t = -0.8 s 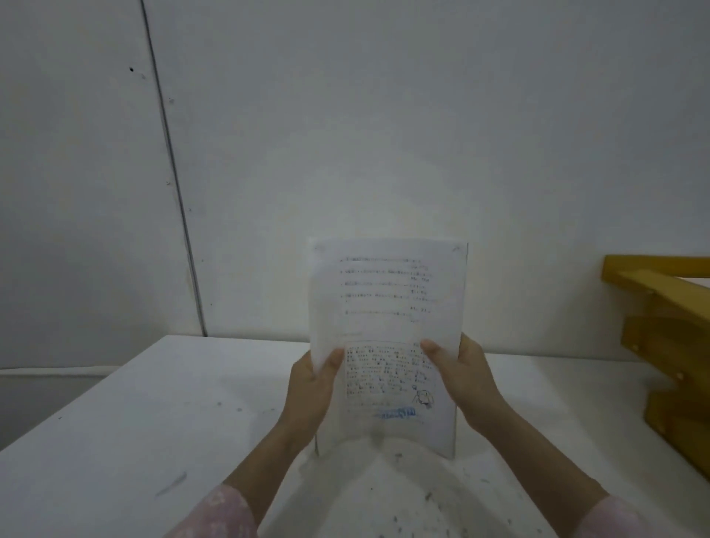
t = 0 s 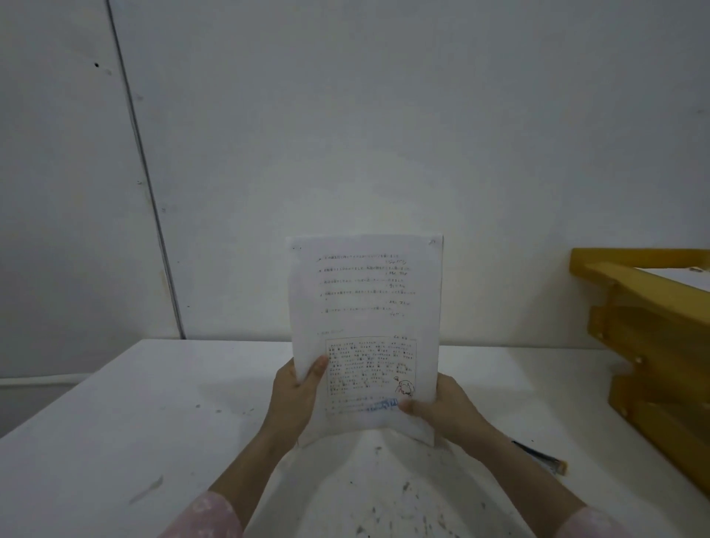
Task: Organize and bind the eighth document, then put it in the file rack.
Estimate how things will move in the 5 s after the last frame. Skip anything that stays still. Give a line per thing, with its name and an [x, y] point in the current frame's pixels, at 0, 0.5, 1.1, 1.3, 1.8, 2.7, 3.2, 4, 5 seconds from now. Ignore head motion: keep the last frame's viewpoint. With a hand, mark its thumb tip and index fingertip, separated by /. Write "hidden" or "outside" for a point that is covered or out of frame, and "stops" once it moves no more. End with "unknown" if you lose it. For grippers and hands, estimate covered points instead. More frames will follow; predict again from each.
white printed document with blue stamp: [366, 336] [361, 336] [401, 341] [424, 346] [433, 356] [427, 355] [423, 353] [408, 353] [403, 355]
small grey and orange stapler: [540, 457] [509, 447] [511, 228] [448, 190] [404, 206] [346, 215] [343, 209] hidden [555, 462]
left hand: [325, 352]/[332, 348] [325, 355]/[330, 349] [357, 358]/[365, 351] [376, 361]/[385, 354] [382, 369]/[391, 366] [380, 370]/[388, 366] [378, 369]/[385, 367] [362, 367]/[369, 361] [358, 369]/[363, 363]
right hand: [399, 401]/[396, 377] [511, 478]/[539, 497] [488, 224]/[483, 251] [436, 163]/[429, 203] [401, 188]/[417, 209] [349, 187]/[360, 240] [356, 189]/[351, 233] [483, 142]/[475, 183] [484, 394]/[480, 392]

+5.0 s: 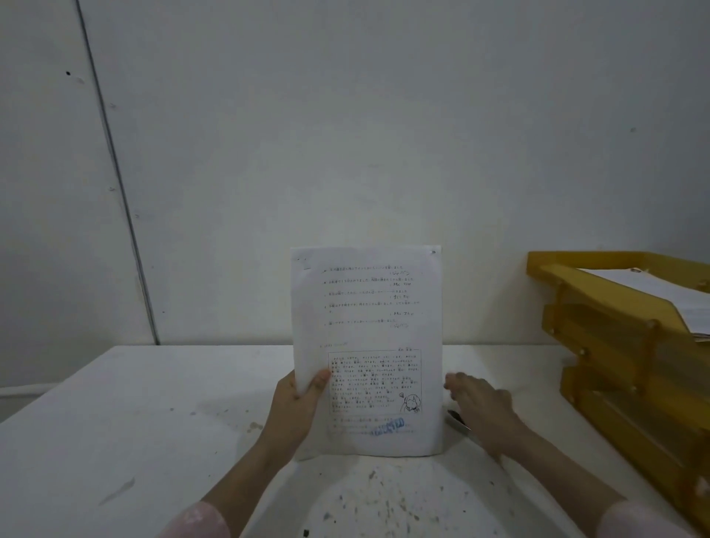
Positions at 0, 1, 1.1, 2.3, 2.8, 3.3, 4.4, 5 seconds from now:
white printed document with blue stamp: [368, 351] [385, 347] [405, 353] outside hidden hidden outside outside
left hand: [326, 365]/[331, 360] [351, 376]/[355, 367] [369, 378]/[373, 369] outside unknown
right hand: [445, 387]/[443, 385] [432, 399]/[424, 385] [459, 400]/[450, 386] outside unknown

